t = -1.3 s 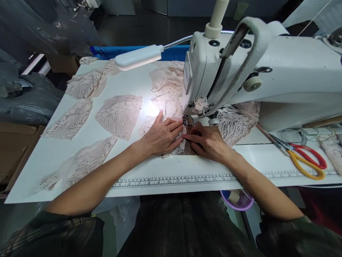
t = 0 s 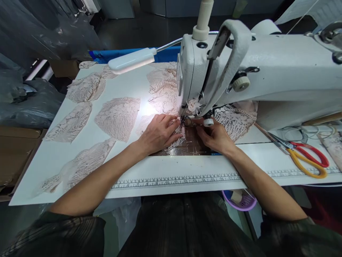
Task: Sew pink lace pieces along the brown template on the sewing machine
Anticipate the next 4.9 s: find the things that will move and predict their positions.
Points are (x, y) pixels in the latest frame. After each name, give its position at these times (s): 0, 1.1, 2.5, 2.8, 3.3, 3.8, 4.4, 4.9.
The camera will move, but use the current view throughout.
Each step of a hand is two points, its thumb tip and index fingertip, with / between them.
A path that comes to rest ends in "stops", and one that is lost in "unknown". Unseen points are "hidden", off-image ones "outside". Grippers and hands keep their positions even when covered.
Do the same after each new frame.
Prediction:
pink lace piece: (163, 133) (161, 130) (160, 130) (162, 125) (165, 121) (164, 121) (161, 131) (161, 130)
small blue-handled snips: (214, 153) hidden (212, 151) (200, 140) (188, 127) (185, 128) (214, 129) hidden
left hand: (181, 135)/(180, 127) (181, 136)/(181, 138) (177, 142)/(184, 139) (182, 133)/(177, 123) (178, 131)/(176, 119) (177, 132)/(175, 118) (185, 146)/(183, 142) (182, 142)/(185, 140)
right hand: (198, 129)/(191, 128) (190, 137)/(181, 130) (219, 157)/(214, 153) (201, 145)/(202, 141) (184, 130)/(187, 126) (179, 129)/(184, 127) (207, 128)/(209, 129) (207, 129)/(206, 122)

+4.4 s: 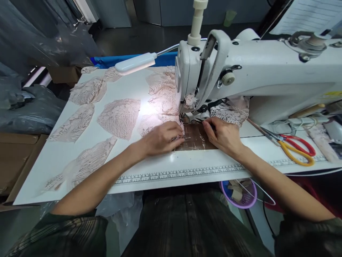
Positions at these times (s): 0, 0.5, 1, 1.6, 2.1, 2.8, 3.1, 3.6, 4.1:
pink lace piece: (161, 126) (162, 126) (162, 125) (162, 126) (162, 125) (160, 125) (160, 125) (162, 121) (163, 117)
left hand: (184, 139)/(183, 137) (181, 136)/(184, 135) (179, 130)/(181, 131) (179, 132)/(180, 133) (179, 133)/(180, 134) (179, 138)/(180, 136) (178, 136)/(181, 133) (177, 134)/(181, 129) (176, 132)/(180, 124)
right hand: (204, 123)/(206, 125) (204, 124)/(203, 118) (192, 127)/(186, 129) (190, 136)/(181, 136) (191, 131)/(180, 127) (191, 133)/(180, 130) (190, 132)/(180, 127) (189, 132)/(179, 127) (189, 129)/(185, 128)

